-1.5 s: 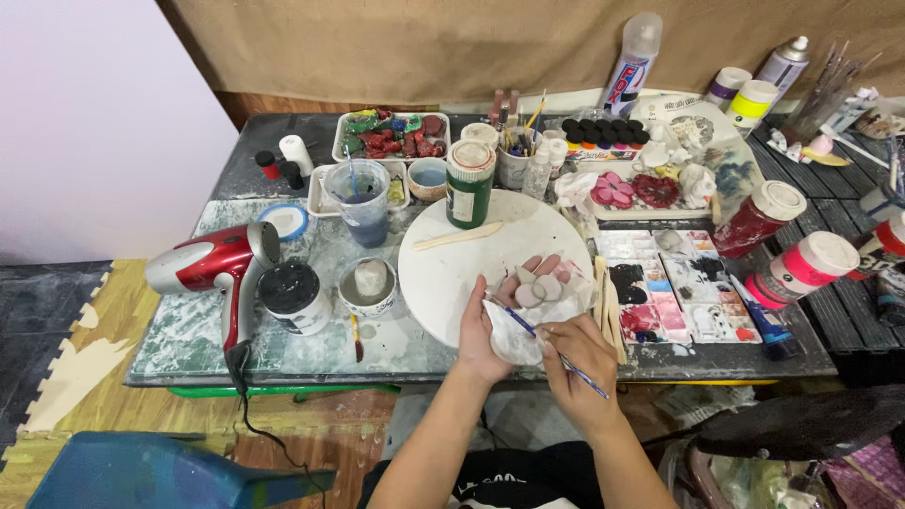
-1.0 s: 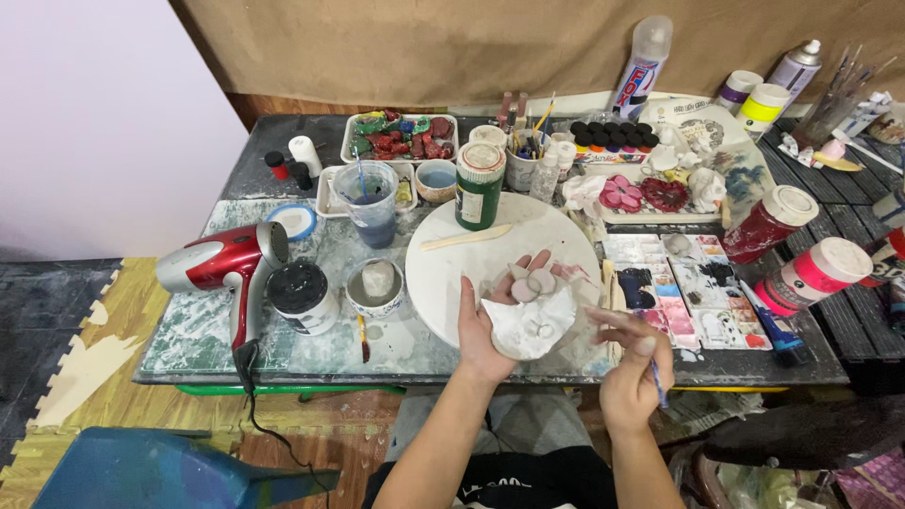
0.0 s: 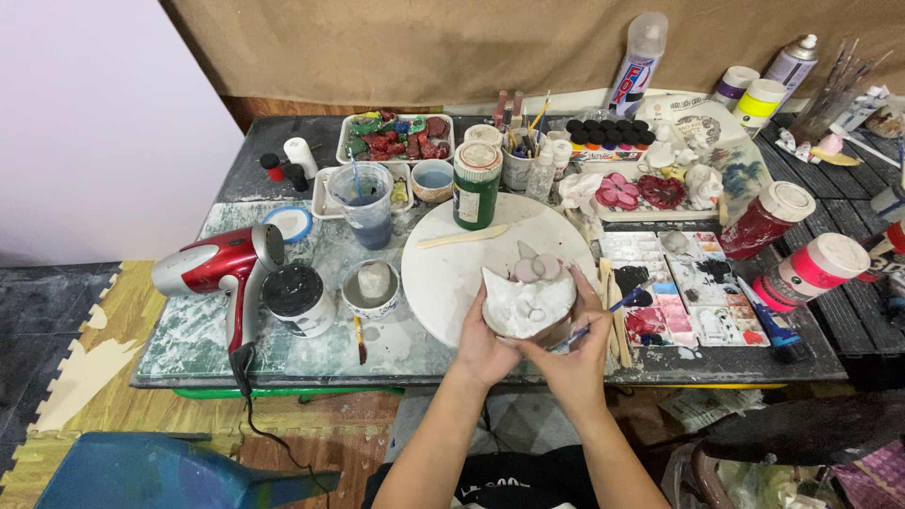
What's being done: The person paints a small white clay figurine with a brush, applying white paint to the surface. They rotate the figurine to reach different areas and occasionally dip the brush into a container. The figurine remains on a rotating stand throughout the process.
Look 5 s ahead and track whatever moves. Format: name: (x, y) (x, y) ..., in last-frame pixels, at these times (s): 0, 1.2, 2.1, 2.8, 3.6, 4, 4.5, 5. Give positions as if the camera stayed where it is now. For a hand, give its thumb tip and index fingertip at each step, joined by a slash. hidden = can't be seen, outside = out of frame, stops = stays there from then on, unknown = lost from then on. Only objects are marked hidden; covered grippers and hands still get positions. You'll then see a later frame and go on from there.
white clay cat-face figurine: (529, 298) (495, 280) (520, 294) (513, 292) (503, 281) (487, 273) stops
blue-handled paintbrush: (601, 315) (670, 258) (676, 289) (564, 365) (599, 349) (554, 331) (523, 336) (551, 340)
left hand: (484, 282)/(524, 269) (463, 276)/(491, 249) (482, 281)/(522, 258) (474, 281)/(511, 262) (463, 274)/(499, 252) (449, 269)/(486, 247) stops
right hand: (511, 334)/(572, 314) (672, 259)/(668, 263) (691, 289)/(683, 292) (551, 351)/(546, 352) (596, 333)/(586, 338) (557, 321)/(559, 337) (524, 329)/(528, 340) (550, 324)/(549, 341)

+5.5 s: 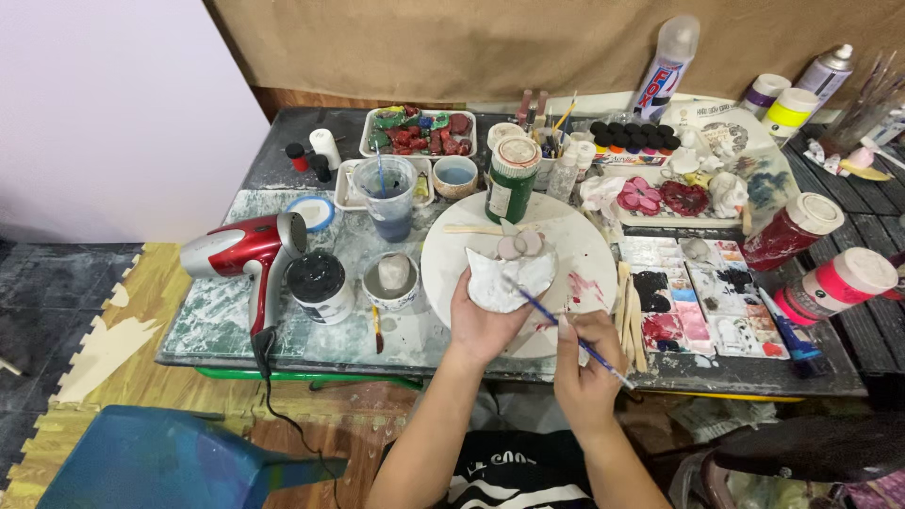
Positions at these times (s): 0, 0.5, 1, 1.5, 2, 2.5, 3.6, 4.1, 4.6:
blue-handled paintbrush: (567, 331) (549, 352) (577, 347) (559, 346) (592, 352) (573, 334) (639, 329) (763, 259) (703, 262)
right hand: (562, 322)/(566, 329) (548, 349)/(552, 351) (571, 342)/(578, 350) (555, 342)/(561, 344) (581, 338)/(587, 347) (575, 334)/(586, 333) (628, 321)/(635, 326) (758, 246)/(765, 257) (697, 257)/(705, 262)

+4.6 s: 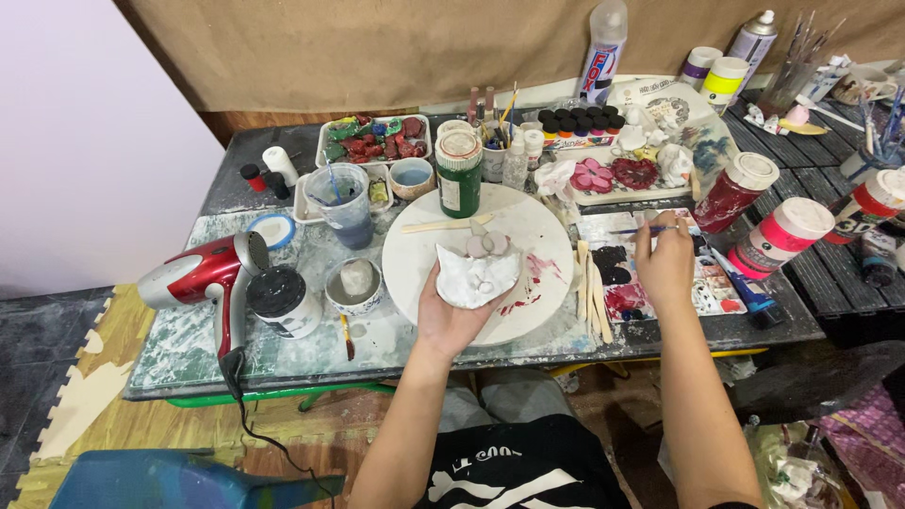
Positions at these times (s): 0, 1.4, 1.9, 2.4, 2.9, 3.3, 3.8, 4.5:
blue-handled paintbrush: (648, 230) (553, 268) (564, 249) (551, 265) (545, 296) (551, 309) (585, 268) (558, 278)
left hand: (442, 258)/(476, 236) (449, 262)/(495, 246) (447, 261)/(494, 246) (448, 260)/(494, 245) (431, 261)/(465, 239) (428, 260)/(459, 235) (435, 263)/(471, 239) (441, 262)/(481, 240)
right hand: (642, 227)/(649, 230) (551, 271)/(551, 264) (559, 253)/(561, 247) (544, 268)/(547, 265) (530, 300)/(535, 294) (540, 307)/(544, 302) (579, 265)/(588, 265) (557, 277)/(565, 277)

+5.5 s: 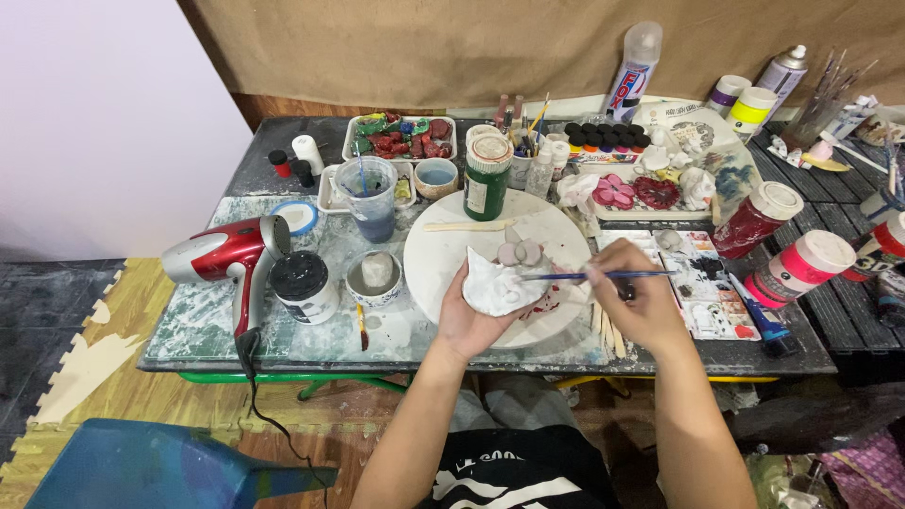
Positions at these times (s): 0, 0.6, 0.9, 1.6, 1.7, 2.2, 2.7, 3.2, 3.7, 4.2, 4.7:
blue-handled paintbrush: (594, 276) (589, 283) (586, 288) (724, 280) (697, 285) (654, 282) (680, 253) (672, 249) (688, 253) (645, 326) (561, 337)
right hand: (582, 279)/(587, 278) (586, 279)/(597, 282) (591, 289)/(600, 288) (728, 262)/(731, 275) (711, 271)/(716, 285) (665, 271)/(670, 282) (681, 248)/(692, 255) (660, 242)/(668, 246) (686, 248)/(690, 257) (658, 321)/(664, 327) (555, 329)/(566, 334)

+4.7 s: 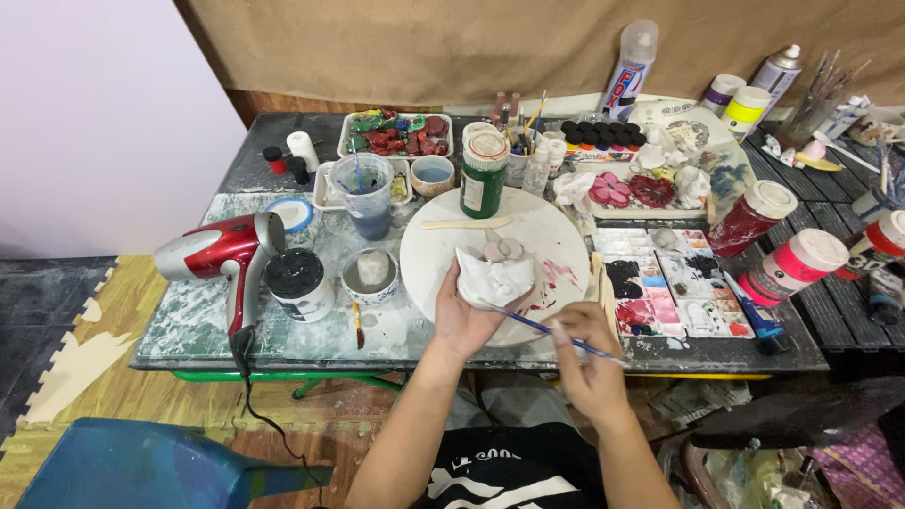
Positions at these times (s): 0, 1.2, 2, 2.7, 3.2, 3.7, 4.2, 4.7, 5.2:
white clay cat-face figurine: (495, 274) (498, 276) (500, 277) (500, 278) (500, 277) (502, 280) (506, 281) (502, 276) (512, 286)
blue-handled paintbrush: (559, 335) (559, 332) (554, 325) (568, 342) (572, 340) (599, 329) (605, 332) (582, 315) (599, 253)
left hand: (458, 259)/(496, 242) (458, 259)/(497, 242) (458, 259)/(498, 245) (459, 257)/(503, 243) (460, 258)/(501, 241) (460, 258)/(503, 243) (463, 259)/(506, 245) (460, 259)/(500, 242) (474, 258)/(522, 247)
right hand: (553, 327)/(564, 331) (552, 320)/(556, 327) (556, 324)/(559, 326) (560, 337)/(569, 340) (568, 341)/(578, 338) (598, 327)/(607, 328) (595, 318)/(600, 326) (576, 307)/(586, 311) (598, 253)/(603, 249)

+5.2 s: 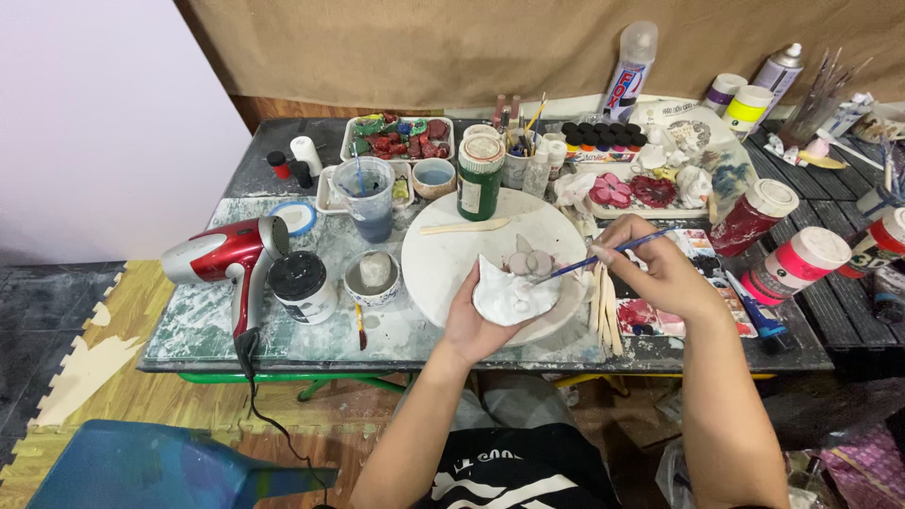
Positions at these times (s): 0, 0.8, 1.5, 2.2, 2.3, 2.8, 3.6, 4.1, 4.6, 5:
white clay cat-face figurine: (515, 288) (508, 286) (507, 288) (504, 284) (501, 282) (496, 279) (498, 281) (500, 285) stops
blue-handled paintbrush: (601, 256) (596, 284) (564, 308) (538, 323) (540, 338) (548, 338) (573, 336) (606, 325) (625, 304) (628, 284)
left hand: (476, 261)/(525, 250) (468, 257)/(521, 246) (466, 259)/(519, 247) (462, 259)/(510, 250) (457, 260)/(502, 249) (455, 261)/(497, 246) (455, 262)/(495, 243) (456, 263)/(495, 246) (459, 262)/(501, 246) (461, 260)/(510, 248)
right hand: (600, 255)/(605, 252) (593, 282)/(602, 285) (562, 314)/(568, 312) (529, 319)/(539, 326) (532, 334)/(539, 334) (539, 332)/(546, 334) (565, 335)/(577, 334) (594, 323)/(602, 323) (622, 298)/(633, 300) (620, 280)/(633, 278)

